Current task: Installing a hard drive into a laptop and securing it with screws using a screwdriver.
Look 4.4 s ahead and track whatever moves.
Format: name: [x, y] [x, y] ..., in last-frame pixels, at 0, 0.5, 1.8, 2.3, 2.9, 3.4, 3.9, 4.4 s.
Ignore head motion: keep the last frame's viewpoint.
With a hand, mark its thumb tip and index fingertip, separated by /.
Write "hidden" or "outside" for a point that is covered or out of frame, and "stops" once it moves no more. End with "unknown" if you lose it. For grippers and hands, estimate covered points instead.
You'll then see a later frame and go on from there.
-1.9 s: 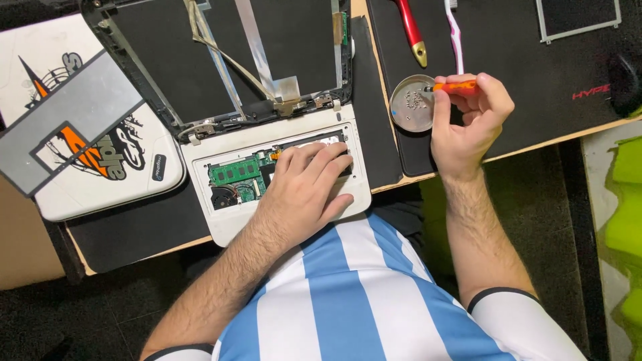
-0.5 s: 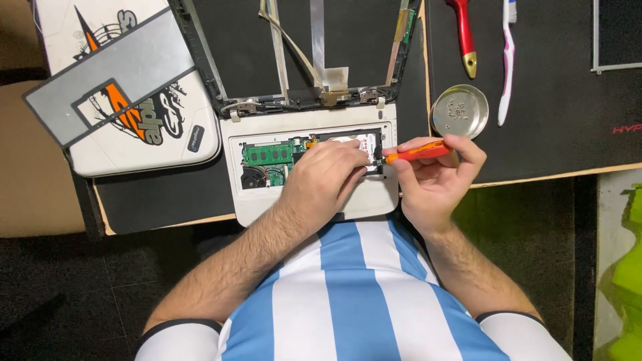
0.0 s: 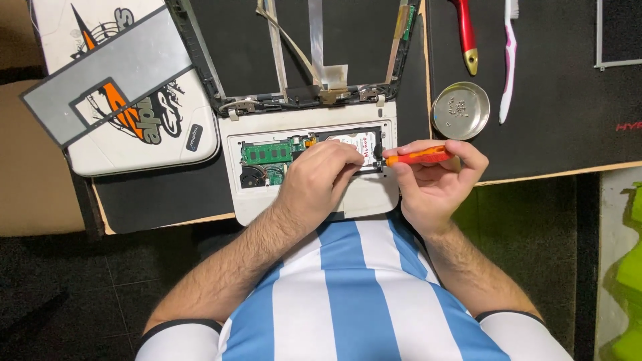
orange-handled screwdriver: [415, 156] [410, 162] [433, 135] [419, 133] [419, 133] [425, 127] stops
left hand: [357, 165]/[363, 161] [354, 163]/[362, 159] [375, 175]/[375, 142] [394, 186]/[378, 142] stops
right hand: [394, 162]/[450, 143] [391, 165]/[447, 150] [416, 138]/[476, 124] [404, 137]/[450, 123] [404, 136]/[449, 122] [413, 129]/[458, 110] [412, 128]/[456, 107] [417, 124]/[461, 104]

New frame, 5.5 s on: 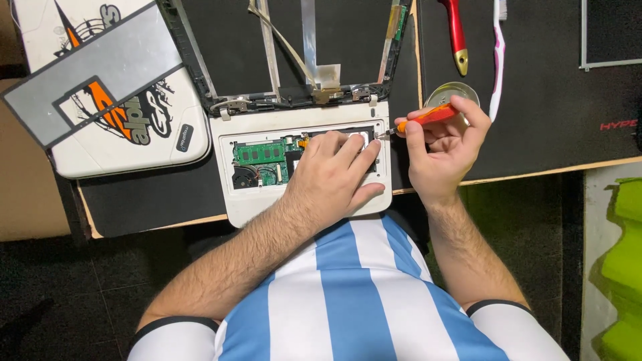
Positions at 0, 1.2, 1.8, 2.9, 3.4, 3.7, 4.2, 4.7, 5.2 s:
orange-handled screwdriver: [422, 119] [423, 117] [422, 118] [422, 120] [413, 131] [398, 134] [395, 129] stops
right hand: [413, 120]/[456, 98] [418, 115]/[461, 90] [415, 115]/[459, 92] [411, 118]/[455, 98] [399, 128]/[439, 113] [388, 133]/[407, 119] [384, 130]/[406, 114] [390, 128]/[408, 110] [389, 127]/[409, 113]

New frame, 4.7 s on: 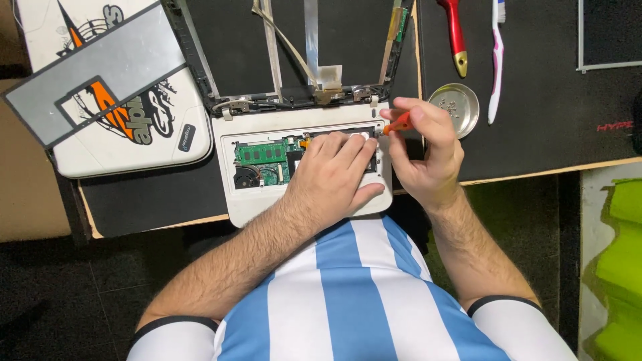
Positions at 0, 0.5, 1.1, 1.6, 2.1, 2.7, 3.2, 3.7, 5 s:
left hand: [388, 186]/[372, 141] [388, 185]/[372, 142] [386, 184]/[373, 142] [388, 184]/[372, 143] [387, 183]/[372, 143] [388, 184]/[372, 143] [386, 184]/[372, 142] [388, 185]/[372, 142] [237, 189]/[227, 200]
right hand: [391, 127]/[410, 109] [390, 126]/[410, 112] [386, 127]/[412, 119] [390, 128]/[412, 113] [390, 127]/[415, 119] [391, 127]/[414, 117] [386, 128]/[408, 117] [386, 129]/[407, 121] [404, 143]/[410, 114]

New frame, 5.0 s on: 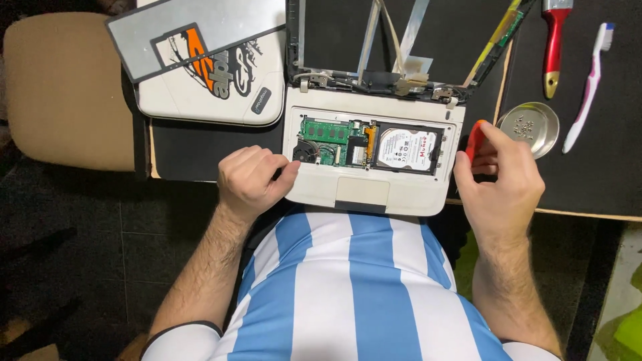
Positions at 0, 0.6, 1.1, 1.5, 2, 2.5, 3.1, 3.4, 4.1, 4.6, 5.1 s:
orange-handled screwdriver: [475, 142] [523, 212] [586, 205] [576, 187] [511, 181] [538, 174] [551, 175] [531, 180] [538, 184] [540, 182] [532, 181]
round metal screw dish: [528, 130] [528, 130] [528, 130] [528, 130] [494, 154] [517, 147] [529, 147] [510, 155] [517, 158] stops
left hand: [297, 160]/[282, 169] [293, 160]/[264, 182] [287, 159]/[262, 177] [293, 146]/[268, 167] [293, 146]/[269, 167] [294, 145]/[269, 168] [293, 144]/[271, 167] [292, 146]/[272, 167] [291, 146]/[270, 169] stops
right hand: [469, 152]/[485, 124] [477, 206]/[490, 204] [609, 179]/[572, 214] [520, 164]/[569, 192] [464, 177]/[516, 178] [488, 168]/[540, 173] [500, 170]/[551, 174] [492, 178]/[538, 177] stops

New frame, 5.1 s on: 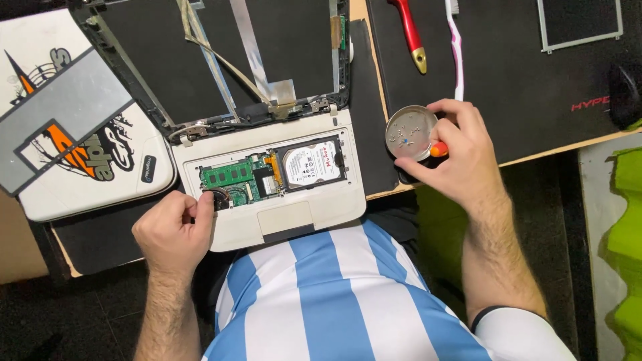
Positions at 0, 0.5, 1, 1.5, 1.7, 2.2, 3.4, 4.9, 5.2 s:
orange-handled screwdriver: [437, 149] [461, 148] [505, 131] [474, 123] [472, 121] [452, 123] [314, 151] [294, 126] [294, 126]
left hand: [205, 192]/[190, 222] [205, 192]/[190, 222] [204, 192]/[190, 221] [203, 191]/[189, 220] [203, 191]/[189, 221] [196, 192]/[185, 223] [270, 185]/[268, 185] [296, 195]/[285, 170] [294, 192]/[285, 169]
right hand: [402, 160]/[438, 149] [417, 159]/[460, 152] [525, 122]/[506, 122] [455, 118]/[488, 105] [454, 117]/[482, 104] [441, 119]/[467, 88] [304, 160]/[312, 117] [288, 136]/[305, 98] [287, 136]/[303, 100]

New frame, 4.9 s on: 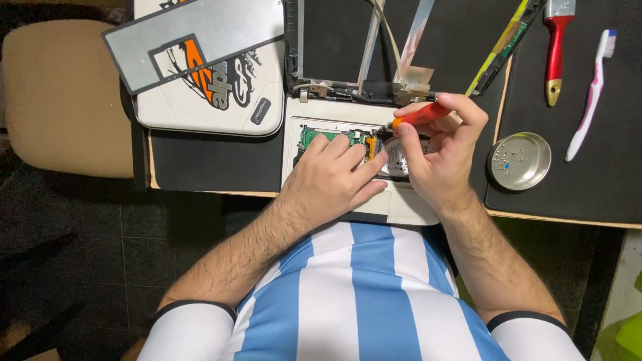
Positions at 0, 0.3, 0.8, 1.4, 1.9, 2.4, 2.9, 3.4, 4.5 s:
orange-handled screwdriver: [416, 117] [416, 117] [413, 121] [412, 125] [414, 138] [413, 143] [424, 130] [411, 134] [395, 124]
left hand: [390, 183]/[384, 156] [388, 180]/[384, 154] [387, 177]/[383, 154] [386, 175]/[382, 154] [376, 162]/[359, 151] [369, 156]/[361, 154] [376, 166]/[361, 160] stops
right hand: [402, 125]/[444, 94] [402, 124]/[442, 94] [401, 128]/[437, 102] [399, 130]/[435, 108] [399, 146]/[441, 113] [397, 149]/[438, 119] [404, 135]/[450, 113] [394, 135]/[433, 122] [382, 124]/[407, 102]

